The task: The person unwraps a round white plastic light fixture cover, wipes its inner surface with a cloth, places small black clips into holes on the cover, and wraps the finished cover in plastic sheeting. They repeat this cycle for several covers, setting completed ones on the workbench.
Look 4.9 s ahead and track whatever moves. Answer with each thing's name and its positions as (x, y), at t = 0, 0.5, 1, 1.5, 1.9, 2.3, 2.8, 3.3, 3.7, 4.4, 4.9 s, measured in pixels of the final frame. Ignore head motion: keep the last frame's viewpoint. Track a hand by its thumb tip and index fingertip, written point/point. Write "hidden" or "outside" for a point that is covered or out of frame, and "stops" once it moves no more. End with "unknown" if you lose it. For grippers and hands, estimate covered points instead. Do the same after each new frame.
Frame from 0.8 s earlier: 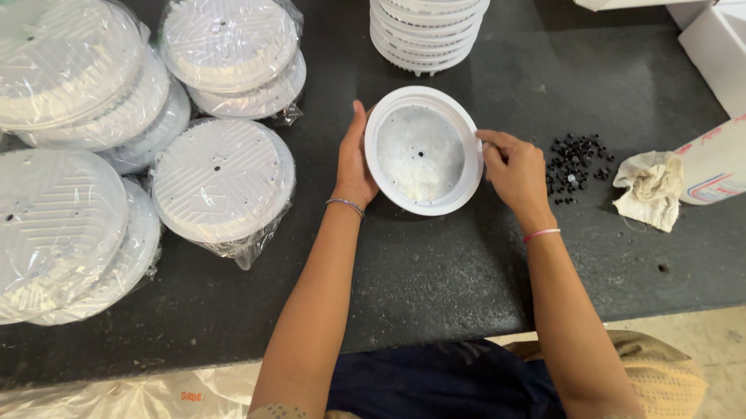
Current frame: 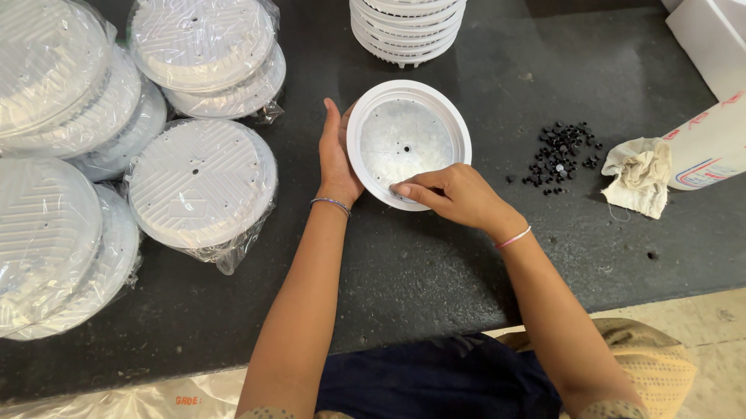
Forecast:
round white plastic cover with grey inner surface: (408, 145) (407, 146) (407, 149) (381, 123) (388, 59) outside outside outside outside stops
pair of white ribbed covers in a clear plastic bag: (202, 184) (202, 184) (202, 184) (202, 184) (202, 184) (202, 184) (202, 184) (202, 184) (202, 184) (197, 180) (344, 90)
left hand: (324, 102)/(369, 99) (323, 102)/(371, 99) (340, 110)/(366, 103) (301, 108)/(326, 90) (281, 102)/(328, 85) (290, 94)/(332, 77) (292, 90)/(336, 72) (295, 89)/(339, 72) (315, 95)/(337, 78) (310, 104)/(346, 84) (300, 101)/(332, 79)
right hand: (404, 192)/(401, 190) (415, 173)/(435, 107) (418, 169)/(425, 123) (428, 168)/(413, 158) (456, 116)/(435, 111) outside outside outside (271, 116)/(282, 102) (218, 148)/(270, 150) (413, 72)/(390, 72)

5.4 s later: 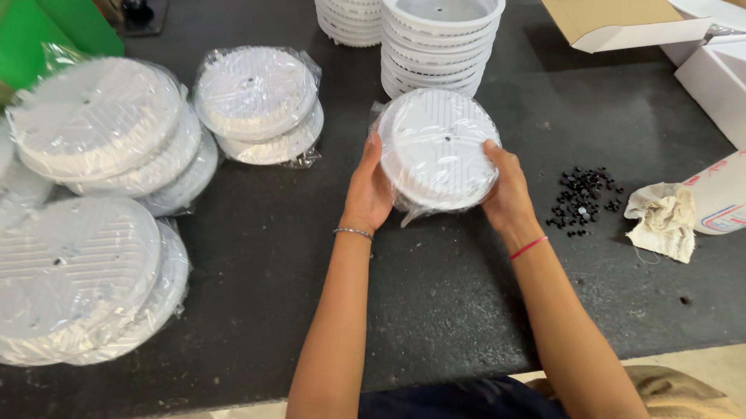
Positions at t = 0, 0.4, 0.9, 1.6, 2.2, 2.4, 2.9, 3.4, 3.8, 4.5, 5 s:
pair of white ribbed covers in a clear plastic bag: (438, 149) (448, 149) (437, 160) (457, 173) (463, 171) (448, 172) (395, 191) (400, 209) stops
left hand: (373, 134)/(391, 118) (395, 144)/(384, 119) (450, 172)/(435, 122) (462, 178)/(460, 163) (419, 154)/(419, 148) (369, 143)/(370, 136) (355, 135)/(350, 132) (424, 151)/(423, 147) (429, 151)/(426, 146) (310, 145)/(306, 144) (323, 158)/(314, 154)
right hand: (491, 145)/(478, 144) (486, 150)/(521, 139) (437, 186)/(474, 159) (474, 171)/(477, 156) (516, 153)/(520, 148) (529, 146)/(527, 142) (472, 157)/(468, 154) (443, 195)/(453, 174) (484, 179)/(462, 195) (515, 152)/(515, 161) (476, 195)/(467, 164)

